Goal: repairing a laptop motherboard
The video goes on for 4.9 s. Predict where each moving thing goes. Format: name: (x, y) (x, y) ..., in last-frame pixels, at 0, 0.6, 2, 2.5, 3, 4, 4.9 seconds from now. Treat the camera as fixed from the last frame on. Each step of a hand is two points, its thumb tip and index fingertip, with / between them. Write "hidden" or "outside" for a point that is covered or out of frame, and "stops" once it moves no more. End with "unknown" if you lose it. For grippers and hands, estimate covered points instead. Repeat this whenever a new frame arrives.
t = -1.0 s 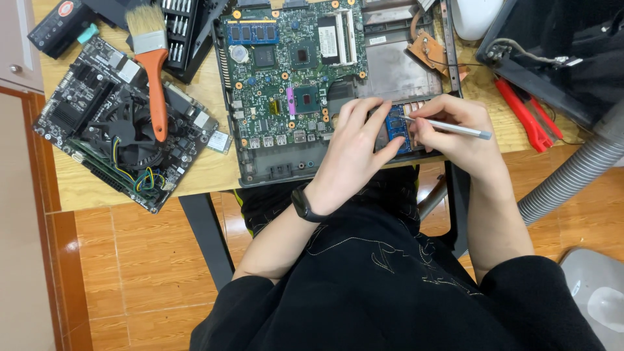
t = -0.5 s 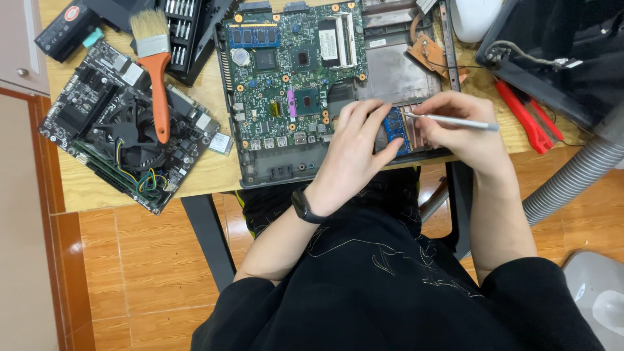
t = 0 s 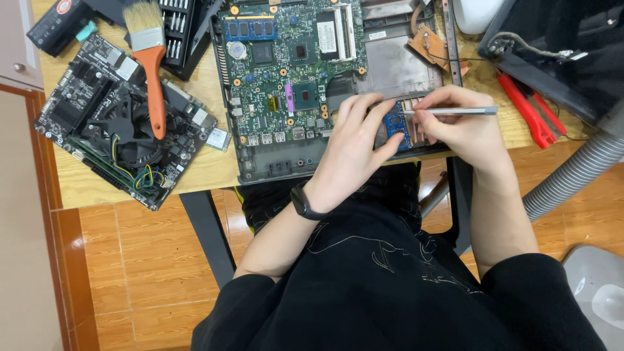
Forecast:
silver precision screwdriver: (451, 111) (450, 108) (477, 102) (476, 100) stops
small blue circuit board: (396, 126) (395, 124) (398, 126) (397, 128) (396, 129) (381, 124) (398, 115)
left hand: (400, 139)/(391, 102) (401, 139)/(392, 102) (408, 148)/(394, 100) (408, 141)/(385, 97) (407, 143)/(392, 106) (398, 143)/(390, 109) (395, 131)/(404, 109)
right hand: (418, 113)/(420, 107) (416, 111)/(418, 105) (450, 90)/(452, 96) (449, 89)/(453, 92) (449, 90)/(451, 94) stops

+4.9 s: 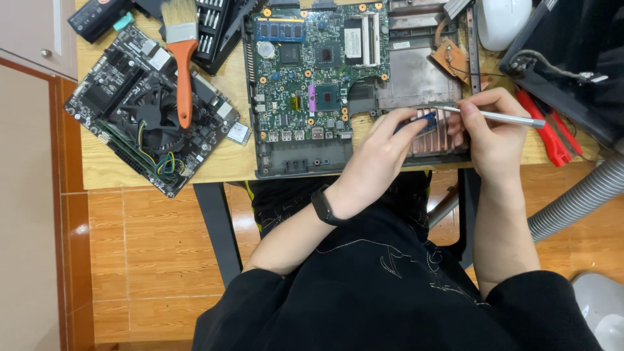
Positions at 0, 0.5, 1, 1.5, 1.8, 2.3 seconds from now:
silver precision screwdriver: (490, 115) (484, 120) (472, 134) (475, 131) (476, 130) (470, 132)
right hand: (465, 102)/(467, 105) (461, 113)/(458, 107) (448, 131)/(450, 124) stops

